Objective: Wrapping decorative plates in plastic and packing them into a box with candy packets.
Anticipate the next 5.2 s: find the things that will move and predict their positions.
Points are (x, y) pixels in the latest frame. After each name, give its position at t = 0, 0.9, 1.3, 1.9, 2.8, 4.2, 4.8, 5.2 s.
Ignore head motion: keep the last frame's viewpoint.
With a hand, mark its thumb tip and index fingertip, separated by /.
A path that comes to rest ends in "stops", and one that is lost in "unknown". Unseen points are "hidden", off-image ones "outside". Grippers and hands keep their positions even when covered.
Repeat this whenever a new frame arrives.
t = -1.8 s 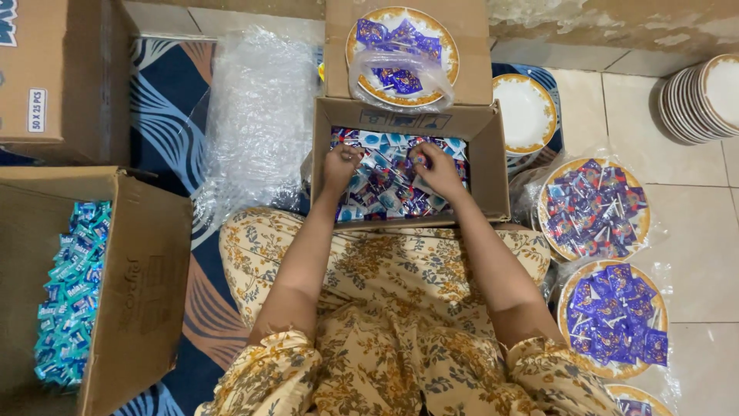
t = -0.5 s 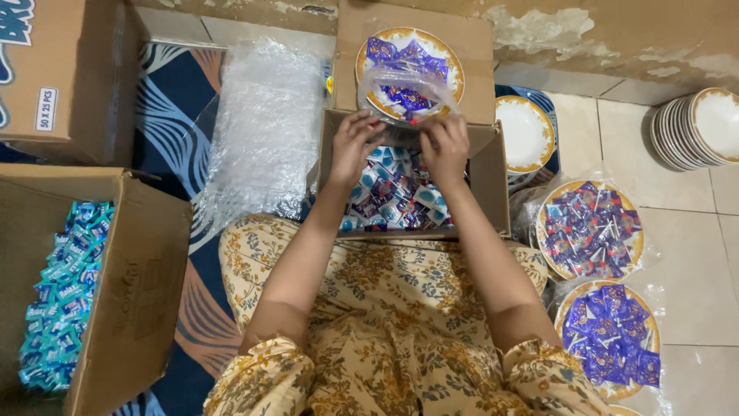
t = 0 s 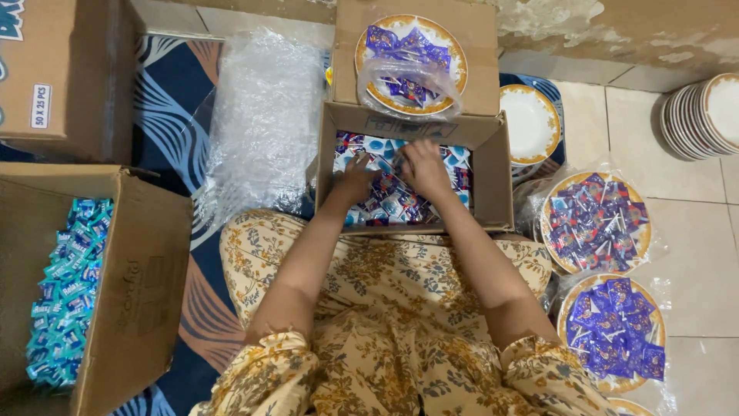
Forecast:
purple lollipop packet: (401, 161) (417, 105) (419, 95) hidden hidden hidden hidden hidden
red and blue lollipop packet: hidden (364, 163) (360, 156) (406, 104) (411, 96) hidden hidden hidden
red and purple lollipop packet: hidden hidden hidden hidden (423, 181) (408, 93) hidden hidden
purple lollipop packet: hidden hidden hidden hidden hidden (358, 155) (384, 88) (380, 88)
left hand: (369, 189)/(380, 176) (369, 169)/(371, 158) (367, 165)/(369, 148) (401, 108)/(402, 80) (398, 150)/(401, 140) (363, 169)/(366, 157) (384, 103)/(395, 99) (377, 118)/(394, 90)
right hand: (404, 162)/(402, 155) (409, 109)/(417, 93) (403, 114)/(413, 88) (433, 171)/(431, 159) (422, 185)/(420, 176) (406, 119)/(412, 83) (429, 165)/(429, 155) (421, 188)/(424, 167)

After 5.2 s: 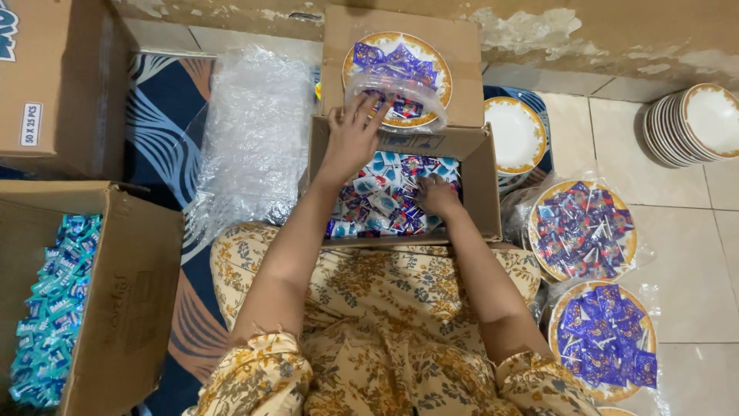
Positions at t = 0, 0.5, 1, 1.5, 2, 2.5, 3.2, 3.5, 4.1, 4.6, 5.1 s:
blue and white lollipop packet: hidden hidden (374, 180) (376, 126) (385, 105) hidden hidden hidden hidden hidden hidden
purple lollipop packet: hidden hidden hidden hidden hidden (384, 180) (398, 112) (402, 110) (402, 110) (402, 110) hidden
purple lollipop packet: hidden hidden hidden hidden hidden hidden hidden (355, 166) (367, 186) (368, 182) (381, 102)
left hand: (372, 131)/(388, 104) (359, 213)/(370, 194) (373, 187)/(365, 185) (360, 129)/(368, 113) (377, 129)/(388, 104) (360, 167)/(358, 167) (346, 182)/(349, 178) (350, 165)/(350, 158) (367, 197)/(369, 191) (371, 191)/(372, 186) (391, 135)/(393, 109)
right hand: (417, 198)/(419, 178) (412, 216)/(413, 188) (422, 219)/(413, 205) (414, 224)/(418, 220) (406, 203)/(409, 197) (387, 196)/(385, 189) (401, 121)/(404, 112) (401, 150)/(403, 133) (394, 199)/(393, 193) (396, 192)/(394, 186) (399, 189)/(397, 183)

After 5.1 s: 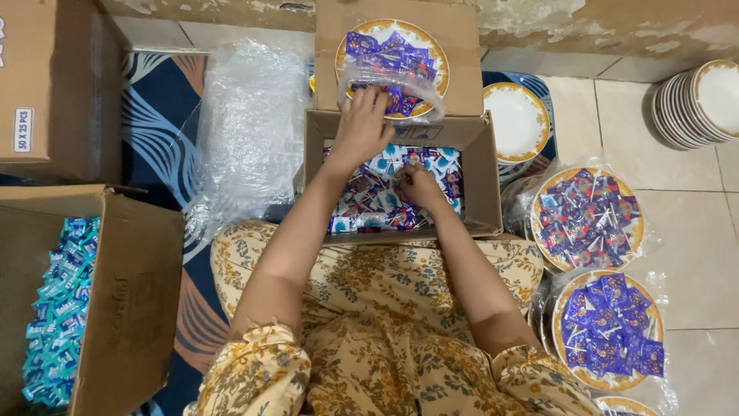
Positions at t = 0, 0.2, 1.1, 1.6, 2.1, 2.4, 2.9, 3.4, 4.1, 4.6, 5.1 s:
purple lollipop packets: hidden hidden hidden (375, 187) (372, 181) (368, 168) (400, 106) (407, 107) (398, 102) (401, 101) (395, 103)
left hand: (387, 127)/(388, 101) (397, 118)/(393, 89) (371, 148)/(380, 140) (372, 210)/(383, 198) (368, 178)/(368, 177) (361, 159)/(359, 155) (385, 100)/(383, 85) (407, 116)/(400, 93) (370, 117)/(386, 93) (380, 130)/(382, 93) (383, 131)/(384, 98)
right hand: (399, 182)/(397, 176) (398, 185)/(394, 180) (398, 190)/(395, 185) (396, 200)/(406, 190) (414, 184)/(412, 171) (412, 185)/(410, 175) (413, 185)/(410, 174) (413, 183)/(409, 172) (415, 148)/(418, 106) (434, 134)/(434, 121) (405, 117)/(414, 101)

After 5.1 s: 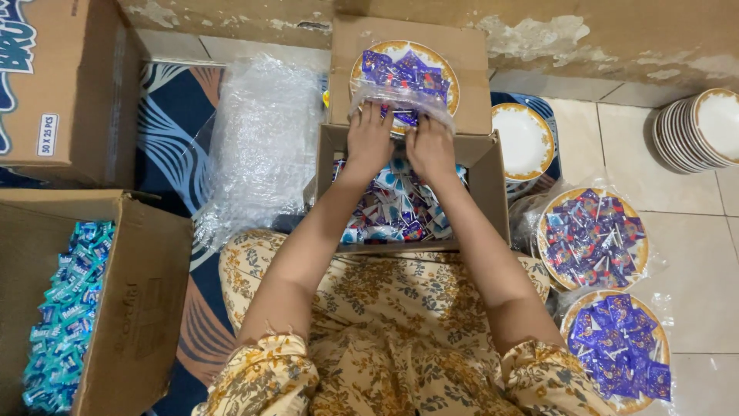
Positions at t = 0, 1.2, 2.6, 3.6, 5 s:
left hand: (388, 143)/(390, 112) (381, 146)/(390, 133) (359, 178)/(359, 165) (389, 121)/(386, 105) (359, 197)/(360, 179)
right hand: (410, 131)/(419, 116) (407, 162)/(404, 151) (421, 134)/(419, 123) (434, 160)/(434, 149) (426, 177)/(430, 168)

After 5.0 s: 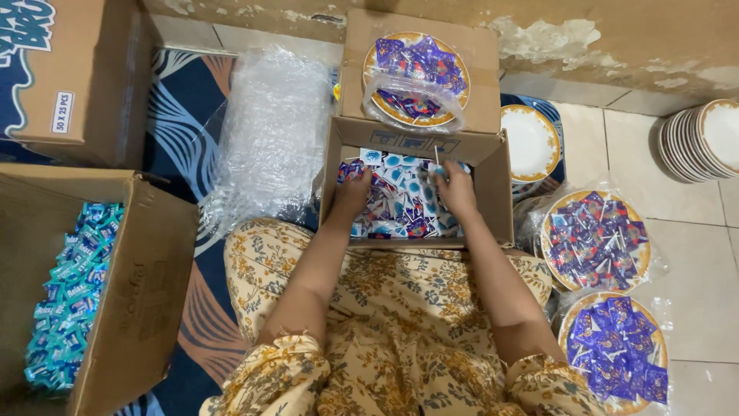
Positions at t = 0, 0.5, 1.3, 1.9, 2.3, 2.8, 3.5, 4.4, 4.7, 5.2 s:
red and purple lollipop packet: (436, 169) (426, 116) hidden hidden hidden hidden hidden hidden hidden hidden
red and purple lollipop packet: (356, 171) (365, 177) (393, 107) hidden hidden hidden hidden hidden hidden hidden
red and purple lollipop packet: hidden hidden hidden hidden (420, 198) (432, 164) (410, 106) hidden hidden hidden
blue and white lollipop packet: hidden hidden hidden hidden hidden hidden (368, 165) (426, 110) (413, 111) hidden
left hand: (367, 193)/(369, 176) (372, 180)/(371, 175) (402, 107)/(397, 106) (376, 188)/(375, 173) (372, 195)/(372, 183) (374, 193)/(375, 182) (379, 165)/(376, 161) (416, 132)/(418, 108) (422, 140)/(423, 115) (393, 114)/(389, 109)
right hand: (435, 176)/(440, 167) (412, 132)/(423, 111) (434, 181)/(434, 171) (424, 219)/(428, 200) (417, 214)/(417, 203) (436, 162)/(443, 151) (403, 126)/(405, 104) (437, 175)/(434, 167) (436, 176)/(432, 170) (464, 153)/(467, 148)

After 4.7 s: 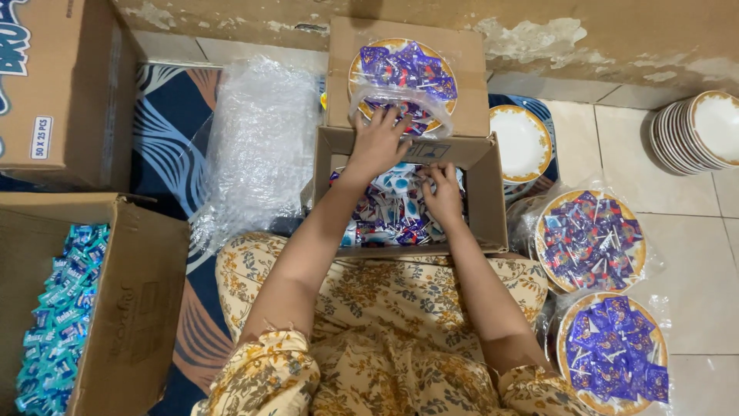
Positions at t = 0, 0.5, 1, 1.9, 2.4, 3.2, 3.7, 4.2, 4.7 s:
clear plastic bag: (402, 95) (402, 95) (403, 100) (404, 114) (404, 118) (401, 127) (400, 137) stops
left hand: (409, 145)/(409, 120) (377, 120)/(373, 115) (363, 126)/(361, 108) (360, 150)/(353, 132) (378, 152)/(370, 143) (353, 177)/(350, 161) (343, 185)/(339, 181) (340, 208)/(339, 203) (351, 181)/(348, 173)
right hand: (425, 181)/(421, 174) (451, 156)/(455, 151) (440, 139)/(445, 118) (441, 154)/(451, 140) (420, 157)/(430, 154) (447, 175)/(451, 167) (446, 198)/(447, 193) (444, 218)/(442, 216) (434, 219)/(429, 212)

